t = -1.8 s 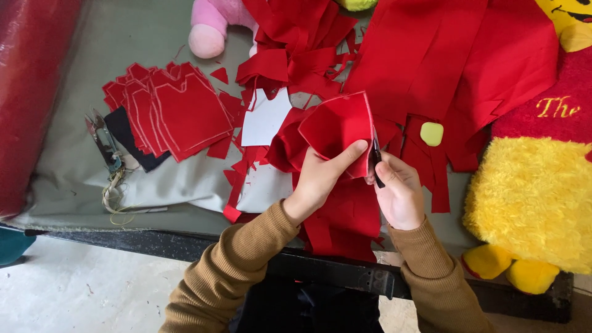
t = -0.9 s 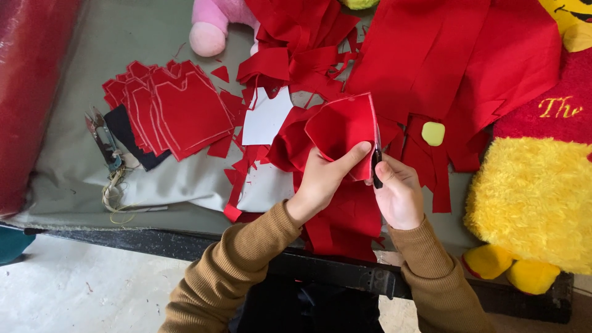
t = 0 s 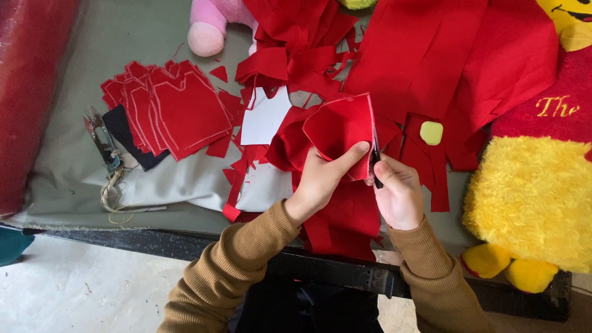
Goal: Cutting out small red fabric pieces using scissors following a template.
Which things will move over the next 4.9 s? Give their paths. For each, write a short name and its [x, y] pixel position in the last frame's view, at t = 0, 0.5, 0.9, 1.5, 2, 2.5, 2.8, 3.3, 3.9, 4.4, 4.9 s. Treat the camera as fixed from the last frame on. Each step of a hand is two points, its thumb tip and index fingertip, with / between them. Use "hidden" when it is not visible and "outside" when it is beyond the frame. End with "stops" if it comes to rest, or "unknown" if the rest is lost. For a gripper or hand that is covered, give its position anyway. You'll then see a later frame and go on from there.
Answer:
red shirt-shaped fabric piece: [341, 129] [341, 129] [341, 128] [357, 137] [361, 141] [361, 142] [362, 142] [363, 144] [351, 132] [364, 144] [368, 148]
black-handled thread snips: [376, 158] [376, 158] [381, 155] [384, 159] [387, 158] [387, 157] [388, 156] [392, 151] [405, 147] [393, 154] [397, 150]
left hand: [372, 145]/[362, 141] [373, 146]/[361, 143] [375, 142]/[362, 141] [381, 152]/[367, 153] [381, 159]/[368, 164] [383, 158]/[369, 163] [382, 159]/[368, 164] [382, 161]/[367, 165] [372, 146]/[360, 151] [380, 163]/[366, 167] [384, 166]/[369, 171]
right hand: [375, 163]/[368, 178] [375, 162]/[368, 175] [379, 162]/[369, 170] [384, 162]/[372, 167] [389, 161]/[375, 150] [388, 159]/[376, 142] [387, 158]/[376, 140] [394, 163]/[381, 163] [407, 160]/[395, 163] [396, 159]/[385, 159] [397, 154]/[384, 141]

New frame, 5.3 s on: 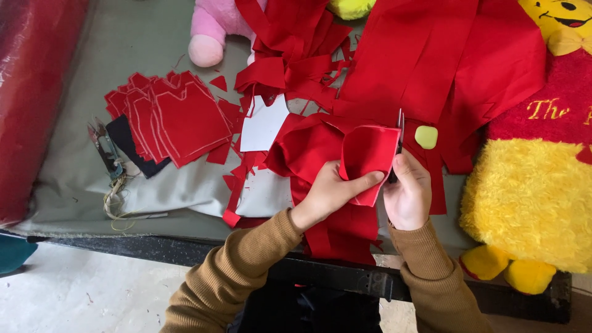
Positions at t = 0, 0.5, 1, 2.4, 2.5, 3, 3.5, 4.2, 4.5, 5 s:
red shirt-shaped fabric piece: [370, 158] [343, 138] [357, 148] [366, 154] [366, 154] [369, 157] [370, 159] [364, 153] [353, 146] [354, 142]
black-handled thread snips: [398, 148] [393, 151] [388, 160] [392, 152] [393, 151] [397, 148] [400, 148] [408, 145] [415, 145] [400, 151]
left hand: [381, 177]/[368, 182] [367, 148]/[363, 145] [376, 165]/[368, 161] [378, 171]/[366, 174] [376, 171]/[366, 175] [379, 176]/[367, 179] [382, 177]/[370, 179] [379, 166]/[368, 164] [356, 137]/[360, 143] [354, 143]/[365, 146]
right hand: [395, 155]/[383, 141] [396, 158]/[382, 160] [391, 160]/[376, 167] [391, 162]/[378, 151] [391, 162]/[379, 151] [393, 158]/[379, 148] [392, 155]/[378, 157] [405, 153]/[393, 149] [420, 157]/[407, 155] [404, 164]/[393, 158]

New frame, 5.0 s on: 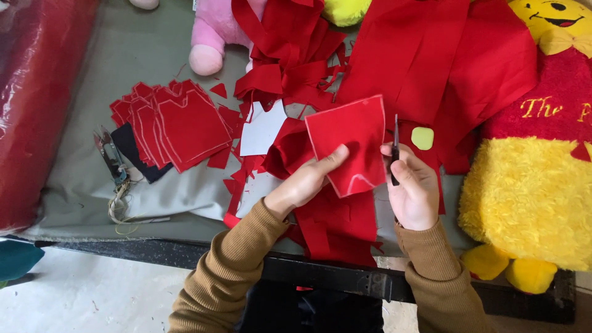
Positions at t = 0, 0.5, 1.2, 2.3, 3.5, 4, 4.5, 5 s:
red shirt-shaped fabric piece: [349, 143] [314, 108] [325, 121] [325, 124] [338, 133] [341, 135] stops
black-handled thread snips: [395, 152] [380, 156] [367, 164] [367, 165] [371, 165] stops
left hand: [349, 144]/[360, 147] [337, 136]/[325, 116] [357, 152]/[341, 129] [356, 153]/[347, 141] [365, 166]/[358, 156] [361, 150]/[350, 144] stops
right hand: [398, 164]/[388, 158] [382, 169]/[379, 153] [375, 172]/[357, 171] [374, 171]/[368, 184] [376, 171]/[372, 188] [379, 170]/[372, 184] [378, 172]/[374, 186] [379, 172]/[377, 190]

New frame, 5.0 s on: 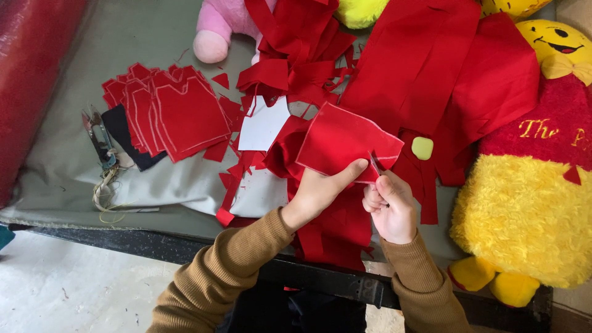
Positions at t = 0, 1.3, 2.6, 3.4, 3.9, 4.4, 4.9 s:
red shirt-shaped fabric piece: [349, 142] [350, 147] [353, 162] [358, 167] [363, 159] [356, 176] [355, 184]
left hand: [365, 158]/[357, 147] [371, 166]/[360, 150] [365, 163]/[352, 152] [367, 152]/[359, 154] [350, 159]/[340, 160] [358, 168]/[360, 165] [360, 173]/[360, 169]
right hand: [382, 179]/[378, 196] [385, 175]/[380, 195] [379, 179]/[378, 195] [383, 178]/[380, 190] [385, 177]/[379, 189] [382, 179]/[376, 194] [380, 182]/[364, 192]

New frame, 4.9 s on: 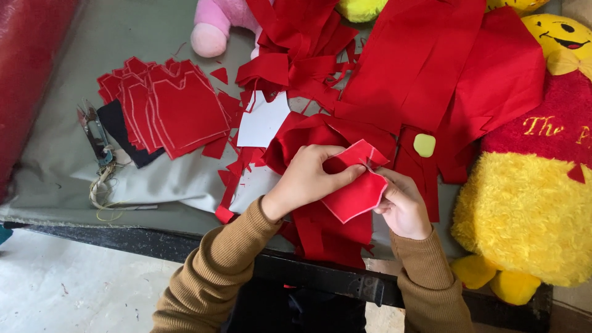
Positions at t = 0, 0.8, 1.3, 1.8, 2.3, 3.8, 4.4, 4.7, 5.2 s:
red shirt-shaped fabric piece: [356, 182] [360, 181] [361, 184] [360, 187] [360, 187] [362, 191] [366, 192] [364, 174] [357, 158]
black-handled thread snips: [375, 171] [377, 167] [378, 168] [377, 167] [377, 167] [378, 168] [380, 167] [402, 180] [407, 162]
left hand: [362, 171]/[361, 167] [371, 163]/[369, 164] [376, 160]/[366, 167] [375, 164]/[366, 171] [370, 167]/[362, 173] [365, 162]/[364, 177] [365, 163]/[363, 178] [356, 145]/[360, 157] [338, 129]/[350, 135]
right hand: [381, 180]/[365, 190] [383, 178]/[372, 190] [377, 175]/[367, 185] [378, 174]/[368, 185] [380, 177]/[371, 191] [385, 178]/[373, 191] [387, 177]/[378, 195] [409, 167]/[395, 183] [416, 167]/[397, 173]

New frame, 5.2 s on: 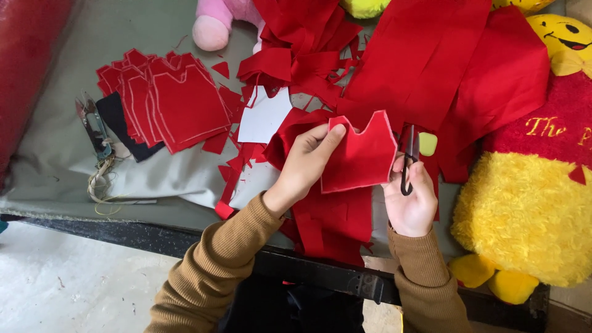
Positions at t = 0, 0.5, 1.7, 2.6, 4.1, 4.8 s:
red shirt-shaped fabric piece: [360, 155] [355, 154] [376, 162] [374, 165] [386, 168] [365, 140]
black-handled thread snips: [409, 160] [406, 161] [431, 161] [424, 162] [440, 154] [435, 151]
left hand: [341, 126]/[353, 132] [340, 119]/[353, 127] [373, 166]/[373, 158] [374, 182]/[374, 166] [378, 180]/[375, 159] [373, 158]/[367, 147]
right hand: [418, 165]/[399, 171] [414, 168]/[399, 168] [442, 166]/[425, 170] [404, 161]/[409, 169] [436, 161]/[426, 160] [437, 162]/[417, 143]

